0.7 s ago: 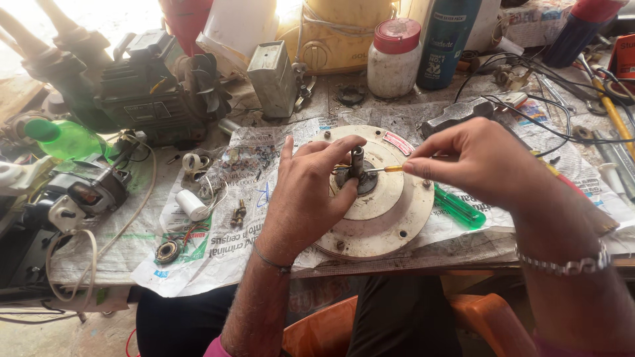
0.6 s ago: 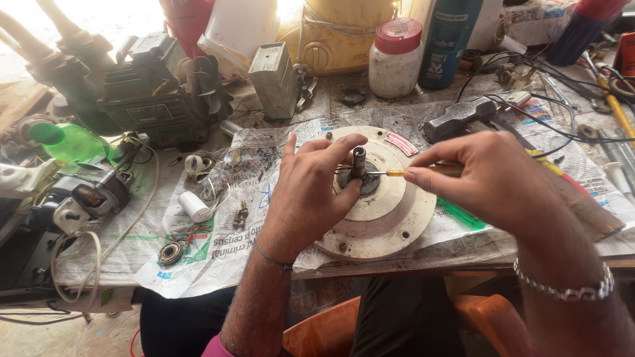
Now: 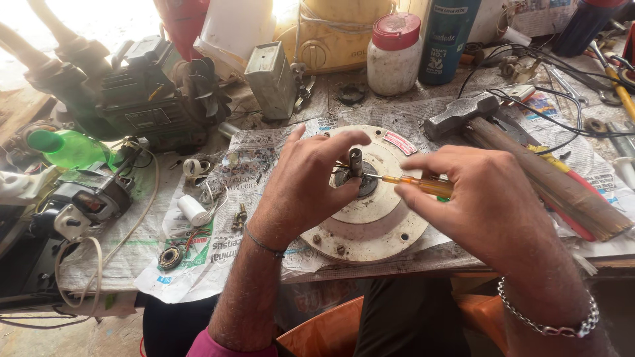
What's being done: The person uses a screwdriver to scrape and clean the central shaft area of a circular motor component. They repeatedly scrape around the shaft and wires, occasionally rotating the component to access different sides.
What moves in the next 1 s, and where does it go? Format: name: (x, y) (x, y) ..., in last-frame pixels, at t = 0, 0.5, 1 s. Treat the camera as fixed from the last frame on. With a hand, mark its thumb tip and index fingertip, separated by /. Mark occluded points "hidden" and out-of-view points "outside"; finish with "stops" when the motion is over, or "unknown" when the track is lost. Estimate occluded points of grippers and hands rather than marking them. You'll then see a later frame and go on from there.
orange-handled tester screwdriver: (419, 183) (427, 172) (449, 170)
right hand: (401, 191)/(408, 169) (419, 183)/(429, 162) (436, 181)/(449, 159)

